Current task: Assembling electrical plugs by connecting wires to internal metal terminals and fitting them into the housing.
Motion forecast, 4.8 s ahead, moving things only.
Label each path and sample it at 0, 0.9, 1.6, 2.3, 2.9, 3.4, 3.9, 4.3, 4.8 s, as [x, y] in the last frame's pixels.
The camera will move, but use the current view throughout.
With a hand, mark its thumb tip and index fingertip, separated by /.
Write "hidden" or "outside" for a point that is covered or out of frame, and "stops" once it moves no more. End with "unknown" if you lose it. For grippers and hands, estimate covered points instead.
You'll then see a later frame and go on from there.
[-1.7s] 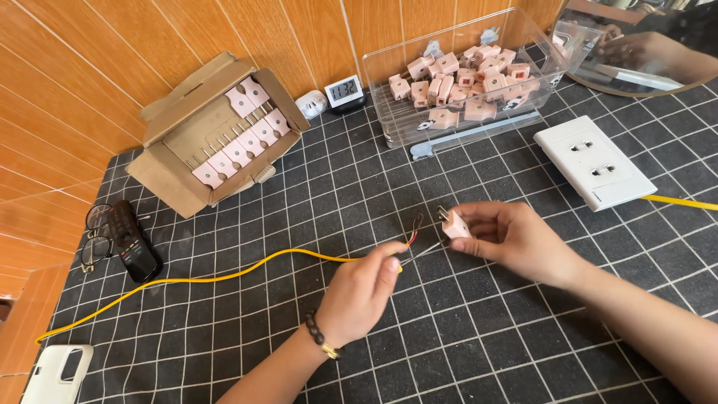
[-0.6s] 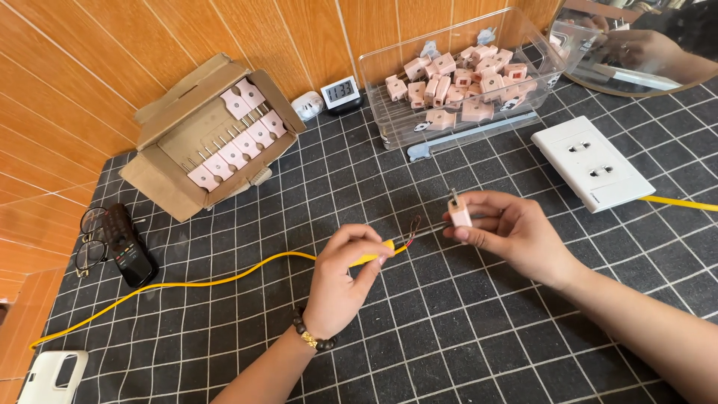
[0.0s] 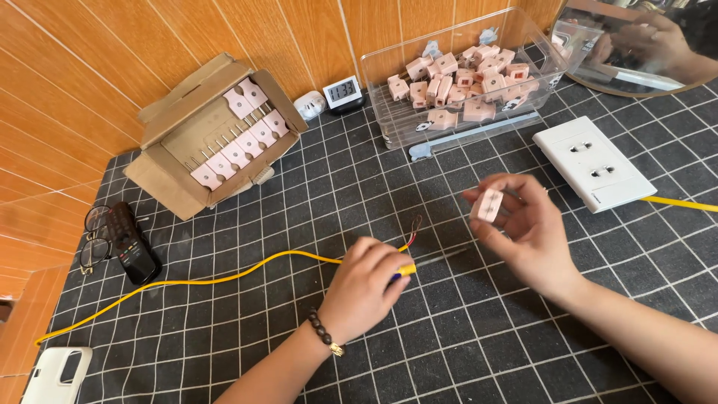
yellow and blue screwdriver: [406, 269] [405, 274] [405, 274] [405, 274] [405, 274] [405, 274] [405, 274] [405, 274] [392, 224]
pink two-pin plug: [487, 206] [230, 133] [224, 115] stops
pink plug housing: [398, 86] [398, 86] [398, 86] [398, 86] [422, 93] [448, 101] [474, 206] [475, 200] [483, 193]
yellow cable with stripped wire ends: [266, 259] [266, 259] [266, 259] [266, 259] [266, 259] [266, 259] [266, 259] [273, 233] [272, 250]
left hand: [411, 281]/[411, 264] [238, 139]/[224, 127] [227, 140]/[229, 128] [392, 74]/[407, 86] [400, 107]/[399, 102] [447, 104]/[442, 102] [377, 259]/[376, 260] [381, 232]/[369, 218] [382, 225]/[391, 210]
right hand: [477, 226]/[491, 194] [440, 291]/[430, 277] [439, 296]/[432, 290] [444, 298]/[439, 289] [448, 294]/[443, 285] [490, 197]/[459, 191] [482, 200]/[466, 185] [481, 190]/[459, 191] [492, 180]/[465, 182]

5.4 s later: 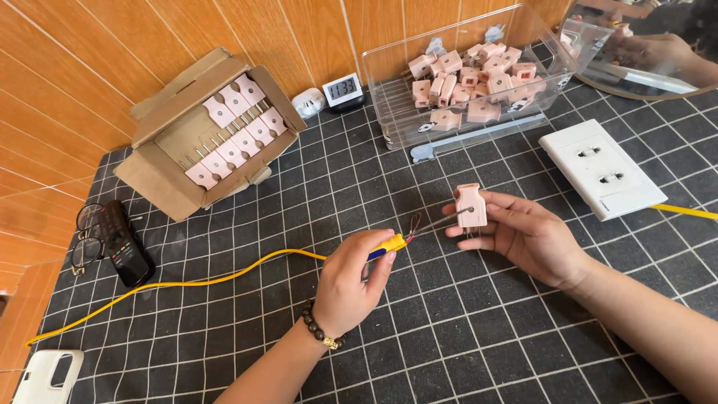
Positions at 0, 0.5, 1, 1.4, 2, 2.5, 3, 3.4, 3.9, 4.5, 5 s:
yellow and blue screwdriver: [393, 244] [391, 250] [395, 252] [395, 261] [396, 257] [397, 255] [398, 259] [402, 261] [420, 278] [401, 257] [404, 264]
pink plug housing: [470, 206] [469, 208] [482, 212] [478, 217] [468, 216] [471, 209] [476, 226] [482, 235] [493, 241] [485, 233] [486, 233]
left hand: [389, 253]/[390, 235] [392, 252]/[397, 242] [396, 258]/[404, 247] [403, 263]/[410, 252] [393, 261]/[410, 251] [404, 260]/[412, 244] [405, 265]/[404, 244] [407, 267]/[410, 252] [419, 284]/[429, 272] [392, 262]/[404, 247] [393, 256]/[408, 249]
right hand: [491, 207]/[454, 192] [490, 207]/[452, 195] [464, 231]/[456, 207] [466, 240]/[453, 209] [483, 210]/[451, 215] [473, 216]/[462, 191] [468, 219]/[454, 224] [476, 210]/[471, 246] [493, 220]/[490, 246] [488, 223]/[485, 239] [490, 215]/[481, 238]

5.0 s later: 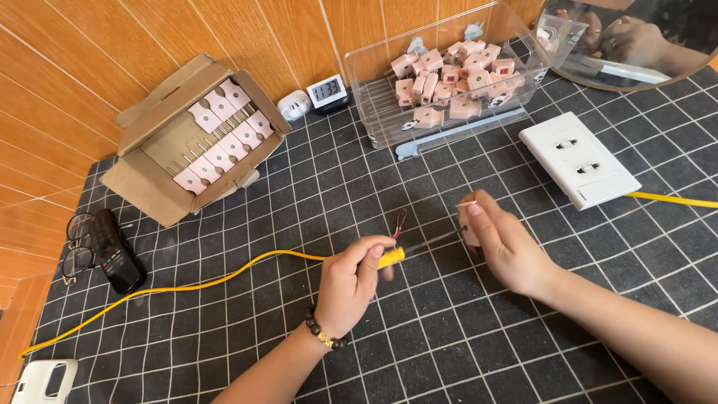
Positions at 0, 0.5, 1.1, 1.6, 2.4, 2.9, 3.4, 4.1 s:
right hand: [472, 207]/[465, 231] [469, 209]/[468, 234] [468, 208]/[461, 233] [466, 209]/[461, 234] [462, 210]/[465, 236] [464, 209]/[452, 228] stops

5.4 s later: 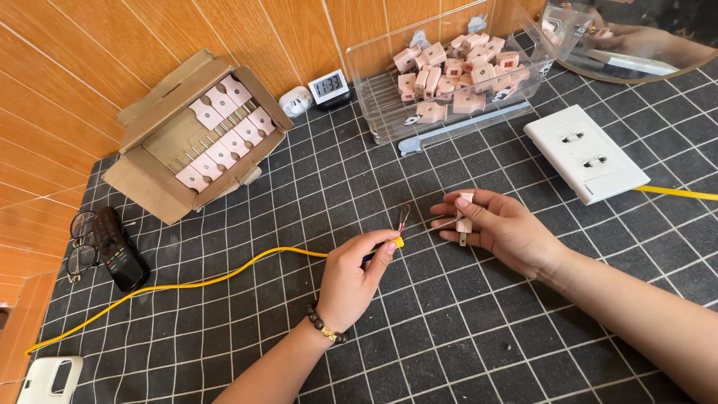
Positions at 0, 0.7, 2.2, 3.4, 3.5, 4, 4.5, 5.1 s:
pink plug housing: [463, 212] [459, 201] [503, 187] hidden hidden [507, 169] stops
pink plug housing half: hidden [484, 211] [498, 220] [477, 187] [476, 186] [484, 166] stops
tiny metal nut: [508, 347] [508, 347] [508, 347] [508, 347] [508, 347] [508, 347] [500, 346] [502, 324]
right hand: [459, 200]/[445, 203] [475, 195]/[448, 188] [497, 178]/[500, 186] [477, 204]/[495, 174] [474, 205]/[494, 169] [493, 194]/[499, 148] [504, 355]/[491, 344] [508, 330]/[500, 330]

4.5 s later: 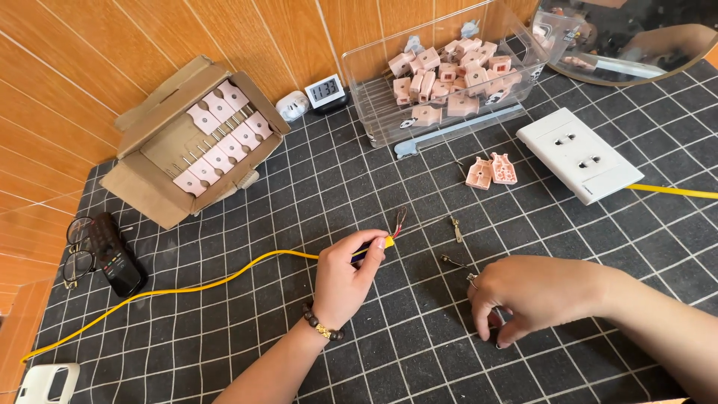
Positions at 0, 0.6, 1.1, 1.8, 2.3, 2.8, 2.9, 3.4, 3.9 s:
metal plug prong terminal: [457, 229] [457, 229] [457, 229] [457, 229] [457, 229] [452, 223] [453, 216] [464, 207] [466, 208]
tiny metal nut: [497, 343] [499, 322] [477, 170] [458, 183] hidden hidden hidden hidden hidden
right hand: [501, 352]/[489, 342] [504, 328]/[497, 328] [485, 186]/[470, 169] [499, 200]/[476, 189] [473, 217]/[455, 207] [456, 228]/[450, 223] [455, 224]/[448, 215] [468, 207]/[458, 202] [467, 209]/[458, 205]

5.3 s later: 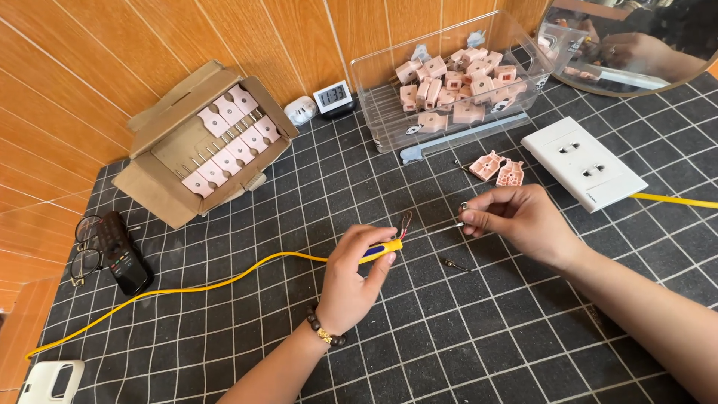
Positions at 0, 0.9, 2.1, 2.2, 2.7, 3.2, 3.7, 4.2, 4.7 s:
metal plug prong terminal: [452, 265] [452, 265] [448, 253] [451, 236] [471, 198] [468, 208] [463, 217] stops
right hand: [463, 219]/[460, 211] [465, 216]/[463, 205] [456, 256]/[448, 254] [457, 240]/[446, 232] [476, 200]/[471, 197] [471, 209]/[463, 204] [464, 222]/[461, 213] [467, 216]/[463, 206] [464, 216]/[462, 205]

